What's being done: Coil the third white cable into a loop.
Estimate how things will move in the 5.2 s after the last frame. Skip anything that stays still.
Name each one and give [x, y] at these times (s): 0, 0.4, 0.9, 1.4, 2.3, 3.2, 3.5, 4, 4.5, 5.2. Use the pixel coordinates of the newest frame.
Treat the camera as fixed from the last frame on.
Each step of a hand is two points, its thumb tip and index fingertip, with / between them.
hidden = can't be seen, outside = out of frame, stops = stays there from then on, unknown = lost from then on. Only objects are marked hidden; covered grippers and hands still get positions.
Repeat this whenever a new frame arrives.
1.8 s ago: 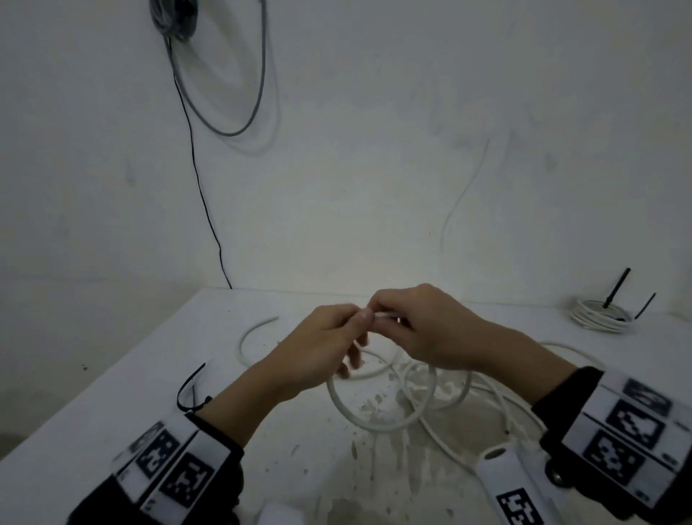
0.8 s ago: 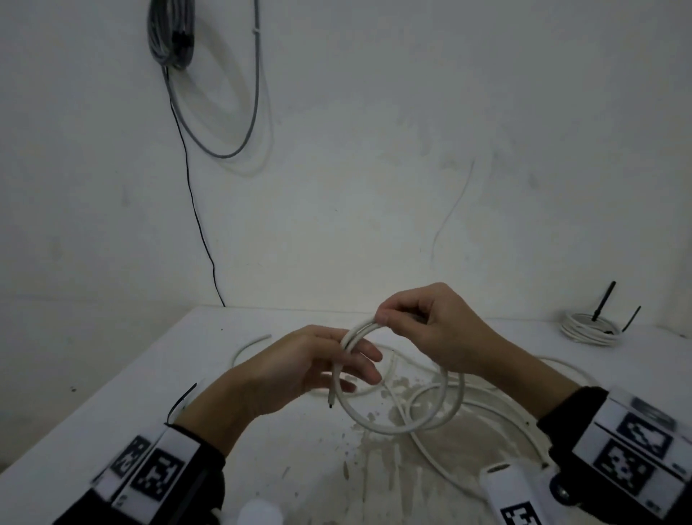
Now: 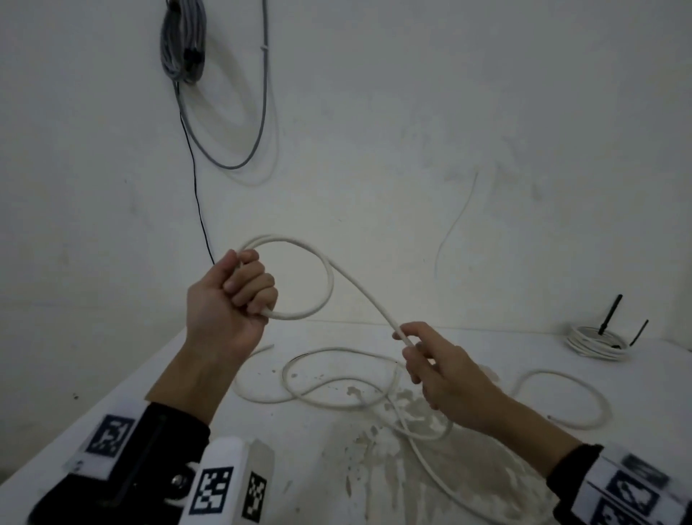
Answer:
white cable: [324, 287] [291, 282] [340, 317] [350, 356] [362, 372] [386, 363] [369, 335] [374, 336] [382, 332] [393, 334]
left hand: [245, 249]/[241, 258] [275, 238]/[287, 250] [350, 295]/[345, 330] [327, 292]/[345, 321] [331, 321]/[339, 342] [345, 311]/[350, 331] [323, 284]/[319, 310] [331, 276]/[345, 304] [308, 276]/[391, 259] [334, 285]/[402, 300]
right hand: [403, 345]/[391, 344] [359, 343]/[347, 334] [346, 326]/[354, 297] [369, 297]/[350, 327] [365, 311]/[354, 312] [378, 303]/[389, 324] [409, 298]/[385, 313] [413, 289]/[392, 299] [408, 319]/[411, 331] [441, 321]/[411, 327]

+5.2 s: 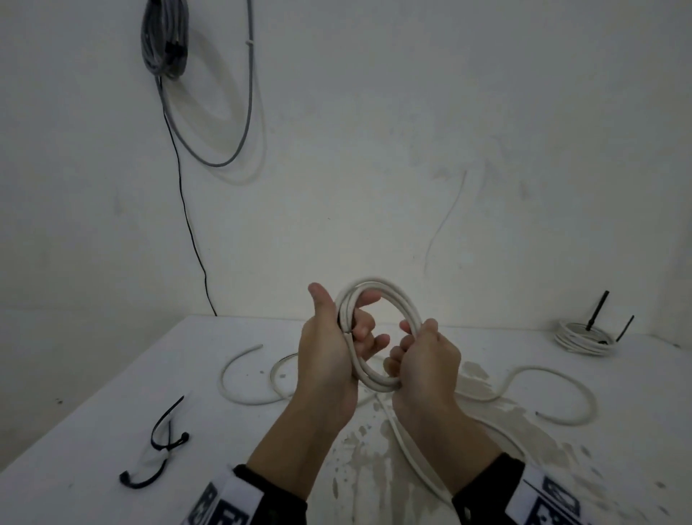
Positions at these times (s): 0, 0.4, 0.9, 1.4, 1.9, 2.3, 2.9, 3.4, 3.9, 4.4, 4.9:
white cable: [378, 333] [375, 336] [345, 329] [338, 331] [373, 393] [365, 391] [353, 399] [361, 370] [351, 436] [334, 403] [259, 372]
left hand: [318, 283]/[386, 298] [338, 291]/[377, 306] [300, 288]/[307, 304] [260, 279]/[316, 307] [351, 294]/[349, 342] [362, 299]/[354, 355] [336, 302]/[319, 353] [334, 303]/[323, 346] [318, 296]/[329, 380] [315, 336]/[333, 357] [225, 311]/[237, 348]
right hand: [428, 320]/[398, 325] [417, 325]/[391, 330] [377, 367]/[361, 358] [352, 367]/[360, 363] [397, 306]/[397, 297] [374, 322]/[382, 363] [376, 343]/[364, 349] [392, 306]/[403, 361] [339, 384]/[318, 335] [335, 346]/[327, 335] [287, 329]/[275, 362]

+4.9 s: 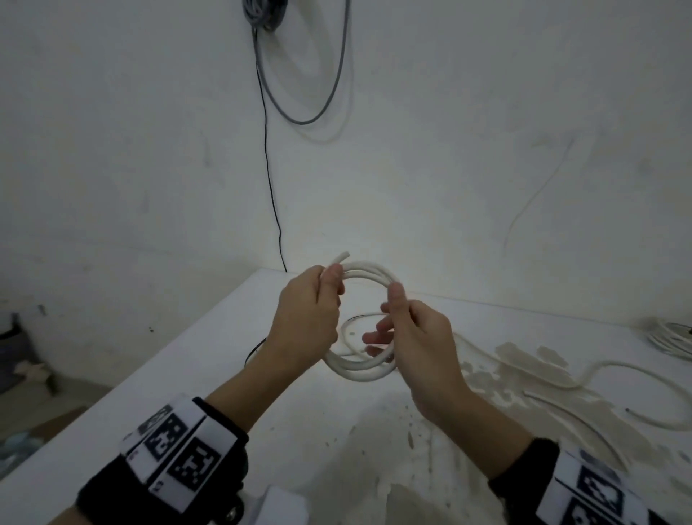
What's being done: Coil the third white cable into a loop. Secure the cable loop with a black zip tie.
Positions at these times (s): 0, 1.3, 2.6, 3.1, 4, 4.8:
white cable: [361, 320] [237, 403] [328, 401] [439, 422] [417, 415] [428, 406]
black zip tie: hidden [234, 394] [388, 316] [442, 394] [424, 384] [451, 340]
left hand: [333, 260]/[343, 295] [227, 337]/[204, 369] [328, 335]/[313, 369] [446, 338]/[414, 377] [428, 337]/[422, 379] [418, 335]/[421, 362]
right hand: [391, 284]/[374, 314] [263, 353]/[270, 379] [397, 295]/[382, 286] [425, 345]/[427, 360] [427, 343]/[429, 363] [447, 328]/[436, 331]

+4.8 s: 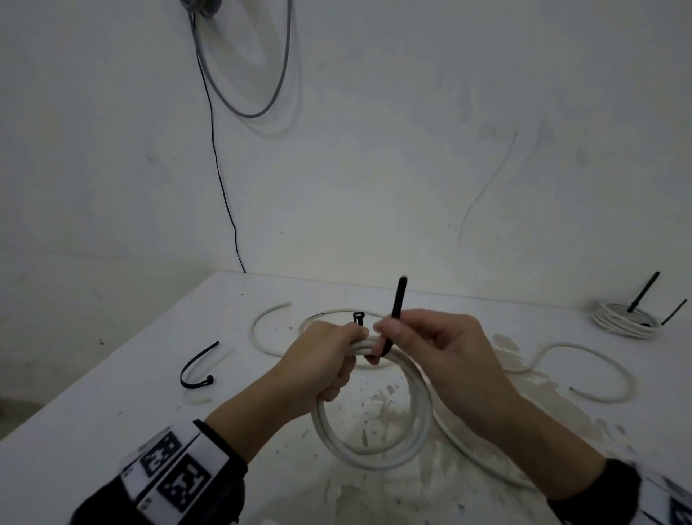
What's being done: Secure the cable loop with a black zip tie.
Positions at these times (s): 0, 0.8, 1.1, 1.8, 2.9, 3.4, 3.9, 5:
white cable: [372, 405] [367, 394] [364, 398] [354, 403] [357, 398] [360, 394] [350, 383] hidden
black zip tie: [389, 336] [379, 319] [381, 322] [393, 356] [397, 355] [412, 328] [411, 330] [411, 370]
left hand: [363, 332]/[363, 360] [364, 325]/[357, 351] [366, 330]/[349, 356] [379, 346]/[356, 378] [392, 344]/[391, 360] [411, 333]/[403, 367] [397, 343]/[399, 363] [413, 367]/[409, 363]
right hand: [384, 324]/[373, 328] [387, 328]/[371, 320] [394, 329]/[374, 324] [391, 371]/[367, 314] [397, 333]/[391, 316] [389, 340]/[401, 341] [432, 310]/[444, 322] [420, 366]/[440, 384]

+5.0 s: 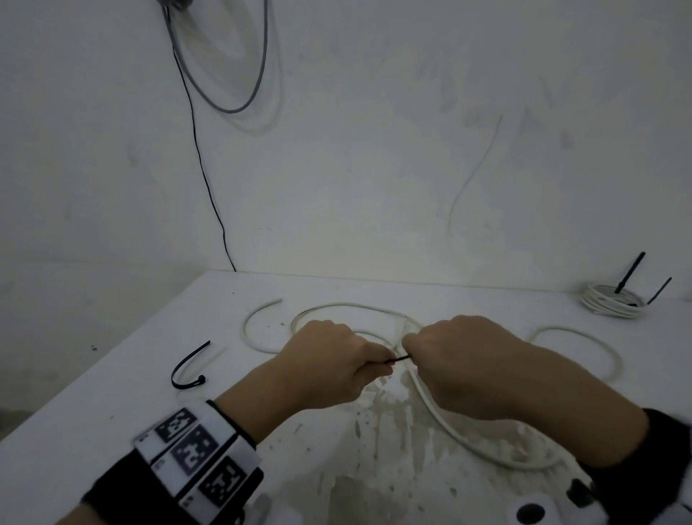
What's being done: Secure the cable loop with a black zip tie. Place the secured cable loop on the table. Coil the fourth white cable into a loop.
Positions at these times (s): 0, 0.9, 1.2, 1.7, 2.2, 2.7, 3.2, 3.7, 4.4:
white cable: hidden [380, 381] [370, 334] [387, 329] hidden hidden hidden [646, 265] [646, 265]
black zip tie: [398, 359] [390, 304] [344, 273] [367, 257] hidden hidden hidden [630, 266] [630, 266]
white cable: [422, 394] [422, 394] [422, 394] [422, 394] [422, 394] [422, 394] [422, 394] [437, 293] [451, 193]
left hand: [399, 356]/[397, 353] [377, 308]/[379, 345] [337, 273]/[358, 304] [351, 257]/[385, 284] unknown
right hand: [406, 355]/[426, 372] [414, 292]/[422, 252] [411, 312]/[395, 341] [422, 344]/[414, 348] unknown

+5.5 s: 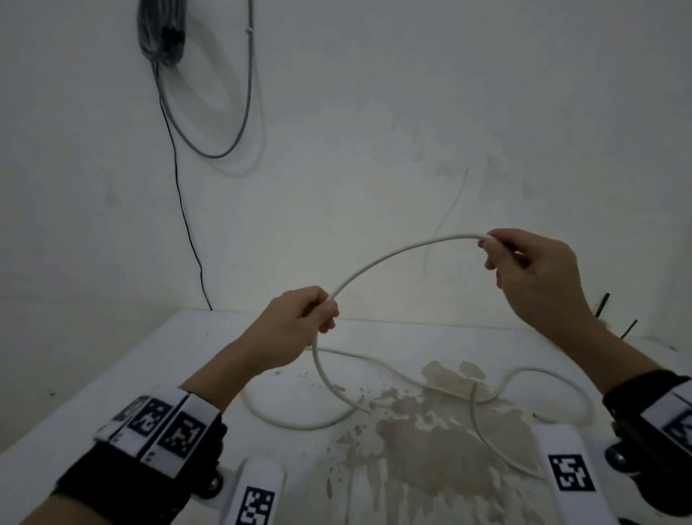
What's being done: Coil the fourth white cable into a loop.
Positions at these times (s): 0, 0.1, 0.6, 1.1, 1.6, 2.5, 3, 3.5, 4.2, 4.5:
white cable: [416, 245] [410, 240] [371, 274] [367, 323] [362, 354] [369, 388] [364, 402] [364, 377] [344, 341] [297, 291]
left hand: [331, 298]/[336, 316] [325, 291]/[334, 307] [325, 292]/[336, 293] [337, 282]/[350, 272] [345, 297]/[373, 321] [333, 326]/[352, 339] [366, 325]/[371, 364] [346, 320]/[341, 344] [299, 297]/[289, 312] [226, 264]/[222, 272]
right hand: [487, 240]/[476, 244] [475, 248]/[468, 258] [397, 283]/[388, 280] [399, 286]/[396, 255] [376, 325]/[345, 294] [381, 336]/[362, 342] [363, 331]/[372, 354] [378, 326]/[376, 348] [386, 316]/[375, 356] [391, 358]/[397, 381]

